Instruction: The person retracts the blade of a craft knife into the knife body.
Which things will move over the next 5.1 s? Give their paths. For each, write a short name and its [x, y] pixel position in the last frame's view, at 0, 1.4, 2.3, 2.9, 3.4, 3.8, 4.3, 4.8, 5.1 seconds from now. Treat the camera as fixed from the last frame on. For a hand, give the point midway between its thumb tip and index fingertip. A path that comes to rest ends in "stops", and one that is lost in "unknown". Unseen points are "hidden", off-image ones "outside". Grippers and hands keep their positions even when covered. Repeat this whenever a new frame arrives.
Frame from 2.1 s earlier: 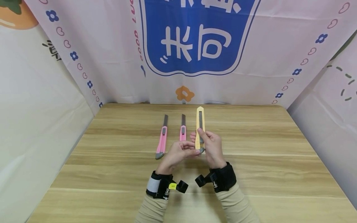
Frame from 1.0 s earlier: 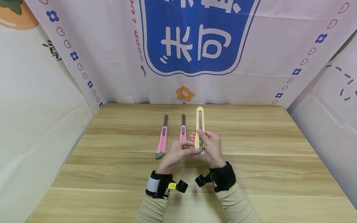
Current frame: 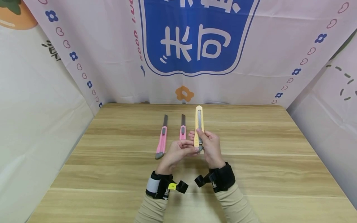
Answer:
yellow craft knife: [199, 129] [199, 128] [199, 127] [201, 134] [207, 139] [207, 140] [202, 145] stops
left hand: [193, 147] [192, 146] [191, 145] [193, 148] [189, 146] [188, 145] [185, 143] [181, 142] [177, 141]
right hand: [191, 129] [191, 128] [192, 132] [195, 137] [200, 138] [202, 140] [201, 148] stops

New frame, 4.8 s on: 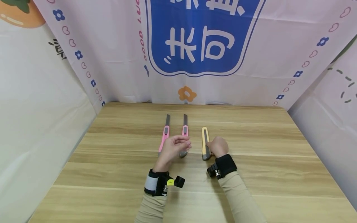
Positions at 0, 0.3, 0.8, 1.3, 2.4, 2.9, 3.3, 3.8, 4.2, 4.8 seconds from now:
pink craft knife: [185, 134] [185, 134] [185, 134] [185, 135] [188, 127] [201, 126] [203, 127] [203, 126] [204, 126] [212, 127]
left hand: [184, 141] [181, 140] [178, 145] [182, 150] [182, 143] [193, 144] [197, 145] [196, 146] [196, 147] [201, 153]
right hand: [203, 146] [204, 145] [204, 141] [205, 139] [204, 137] [198, 133] [199, 134] [200, 134] [200, 134] [207, 125]

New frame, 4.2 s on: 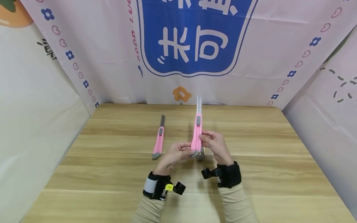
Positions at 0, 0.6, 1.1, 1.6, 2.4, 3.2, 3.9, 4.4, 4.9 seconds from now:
pink craft knife: [197, 127] [206, 128] [209, 132] [209, 133] [209, 134] [209, 135] [207, 133] [206, 137] [205, 137]
left hand: [190, 148] [195, 154] [196, 158] [196, 159] [189, 152] [189, 154] [191, 155] stops
right hand: [194, 135] [201, 125] [202, 125] [201, 126] [204, 125] [203, 126] [200, 126] [199, 128] [196, 129]

